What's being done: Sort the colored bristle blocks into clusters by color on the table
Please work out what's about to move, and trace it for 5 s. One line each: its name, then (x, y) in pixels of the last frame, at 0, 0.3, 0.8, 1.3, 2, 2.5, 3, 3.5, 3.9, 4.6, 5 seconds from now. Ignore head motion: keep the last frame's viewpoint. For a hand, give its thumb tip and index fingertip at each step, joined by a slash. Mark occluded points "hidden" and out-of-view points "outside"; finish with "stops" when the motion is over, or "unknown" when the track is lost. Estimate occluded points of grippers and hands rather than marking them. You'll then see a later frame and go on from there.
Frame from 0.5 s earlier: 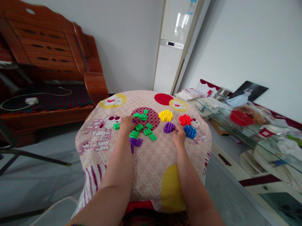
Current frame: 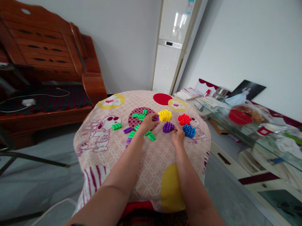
purple bristle block: (155, 118) (161, 122) (166, 124) (165, 124) hidden hidden hidden hidden hidden hidden hidden
purple bristle block: (127, 131) (127, 131) (127, 131) hidden hidden (158, 126) (165, 126) (164, 127) hidden hidden hidden
purple bristle block: (137, 143) (137, 143) (137, 143) (137, 143) (137, 143) (137, 143) (137, 143) (137, 143) (137, 143) (140, 141) (155, 130)
left hand: (158, 123)/(159, 118) (162, 126)/(165, 120) (166, 120)/(168, 121) (140, 119)/(140, 114) (138, 126)/(140, 125) (160, 127)/(160, 126) (167, 128)/(167, 125) (157, 119)/(157, 118) (144, 113)/(145, 112) (137, 144)/(142, 143) (154, 129)/(157, 130)
right hand: (174, 132)/(171, 126) (173, 131)/(171, 126) (174, 131)/(171, 126) (174, 131)/(171, 126) (174, 131)/(172, 126) (174, 131)/(172, 126) (175, 128)/(173, 127) (177, 130)/(176, 131) (174, 128)/(173, 128) (178, 128)/(176, 128) (178, 128)/(176, 128)

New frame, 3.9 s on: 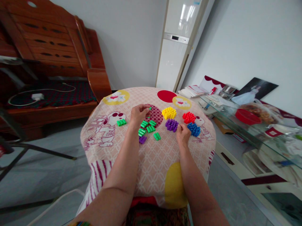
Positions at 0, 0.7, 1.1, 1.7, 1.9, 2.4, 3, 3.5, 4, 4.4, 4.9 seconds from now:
purple bristle block: (142, 140) (145, 138) (160, 127) (166, 125) (166, 125) (166, 125) (166, 125) (166, 125) hidden hidden hidden
purple bristle block: (135, 138) (135, 138) (135, 138) (135, 138) (136, 137) (136, 136) (164, 121) (167, 121) hidden hidden hidden
purple bristle block: (133, 145) (133, 145) (133, 145) (133, 145) (133, 145) (133, 145) hidden hidden (134, 148) (151, 138) (169, 125)
left hand: (149, 110)/(150, 108) (142, 141)/(146, 140) (158, 126)/(161, 127) (162, 124)/(166, 123) (153, 119)/(156, 117) (135, 139)/(134, 137) (162, 119)/(164, 118) (161, 117)/(163, 117) (134, 145)/(137, 143) (150, 136)/(152, 135) (168, 128)/(171, 126)

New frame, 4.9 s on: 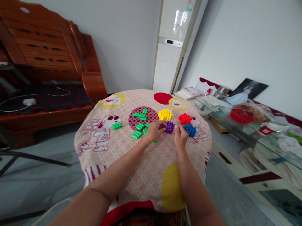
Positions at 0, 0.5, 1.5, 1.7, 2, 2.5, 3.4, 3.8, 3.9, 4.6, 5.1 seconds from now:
green bristle block: (136, 115) (136, 115) hidden hidden hidden hidden hidden hidden hidden (128, 136) (128, 136)
green bristle block: (143, 117) (143, 117) (144, 118) (143, 119) (146, 120) hidden hidden (139, 137) (139, 137) (139, 137) (158, 139)
small green bristle block: (145, 111) (145, 111) (145, 111) (145, 111) (145, 111) (149, 116) (140, 126) (137, 130) stops
left hand: (164, 130)/(167, 127) (159, 125)/(162, 122) (146, 111)/(144, 105) (147, 114)/(148, 110) (147, 122)/(149, 121) (148, 118)/(151, 113) (142, 131)/(146, 129) (134, 133)/(135, 132) (136, 136)/(136, 133) (130, 138)/(130, 136) (157, 141)/(162, 135)
right hand: (176, 126)/(174, 131) (180, 126)/(179, 129) (180, 126)/(176, 130) (179, 126)/(175, 131) (178, 127)/(175, 132) (172, 128)/(171, 135) (153, 142)/(156, 149) (161, 141)/(163, 148) (161, 141)/(163, 148) (160, 141)/(162, 149) (161, 141)/(159, 142)

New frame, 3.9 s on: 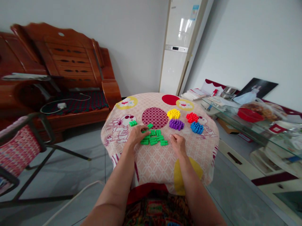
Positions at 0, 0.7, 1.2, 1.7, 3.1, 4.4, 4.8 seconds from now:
green bristle block: (154, 141) (154, 141) hidden hidden (177, 141) (178, 136) (179, 137)
green bristle block: (152, 133) (152, 133) (169, 134) (182, 134) stops
left hand: (149, 132)/(149, 130) (145, 133)/(144, 132) (167, 136)/(172, 130) (154, 132)/(156, 130) (176, 145)/(179, 140) (176, 140)/(179, 132) (149, 128)/(148, 124)
right hand: (171, 136)/(173, 142) (171, 136)/(173, 142) (172, 135)/(170, 136) (184, 136)/(183, 137) (182, 137)/(182, 139) (185, 135)/(182, 140) (185, 135)/(183, 140)

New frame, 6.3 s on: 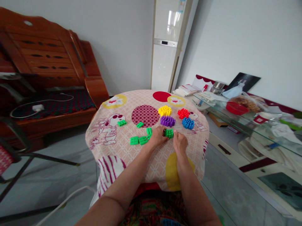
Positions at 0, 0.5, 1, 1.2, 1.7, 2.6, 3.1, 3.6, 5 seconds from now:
green bristle block: (122, 123) (122, 123) (124, 123) (135, 121) (161, 132) (165, 133) stops
green bristle block: (143, 141) (143, 141) (143, 141) (143, 141) (143, 141) (145, 139) (146, 138) (165, 140) (167, 138)
green bristle block: (134, 141) (134, 141) (134, 141) (134, 141) (134, 141) (134, 141) (134, 141) (134, 141) (143, 134)
left hand: (167, 138)/(167, 132) (157, 131)/(159, 124) (126, 124)/(124, 120) (139, 124)/(137, 119) (161, 135)/(164, 127) (155, 133)/(157, 125) (146, 141)/(147, 137) (162, 141)/(163, 140) (144, 135)/(146, 133)

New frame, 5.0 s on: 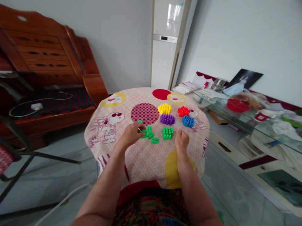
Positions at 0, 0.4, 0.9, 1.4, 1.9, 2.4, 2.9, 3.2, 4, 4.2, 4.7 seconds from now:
green bristle block: (142, 132) (170, 129) (179, 129) (173, 132) (174, 132) (174, 132) hidden hidden hidden hidden hidden
small green bristle block: (140, 122) (140, 122) (140, 122) (140, 122) (140, 122) (143, 123) (173, 135) stops
small green bristle block: (151, 136) (151, 136) (151, 136) (151, 136) (151, 136) (151, 136) hidden hidden (151, 134) (153, 133) (165, 138)
left hand: (144, 134)/(146, 131) (167, 127)/(167, 126) (159, 122)/(159, 122) (152, 122)/(154, 122) (139, 119)/(140, 116) (143, 124)/(144, 120) (174, 139)/(176, 136) (176, 139)/(176, 138) (148, 137)/(149, 135) (149, 134)/(152, 132) (161, 139)/(166, 138)
right hand: (180, 129)/(175, 133) (168, 132)/(171, 125) (181, 129)/(178, 128) (178, 129)/(175, 134) (179, 129)/(176, 134) (182, 130)/(177, 132) stops

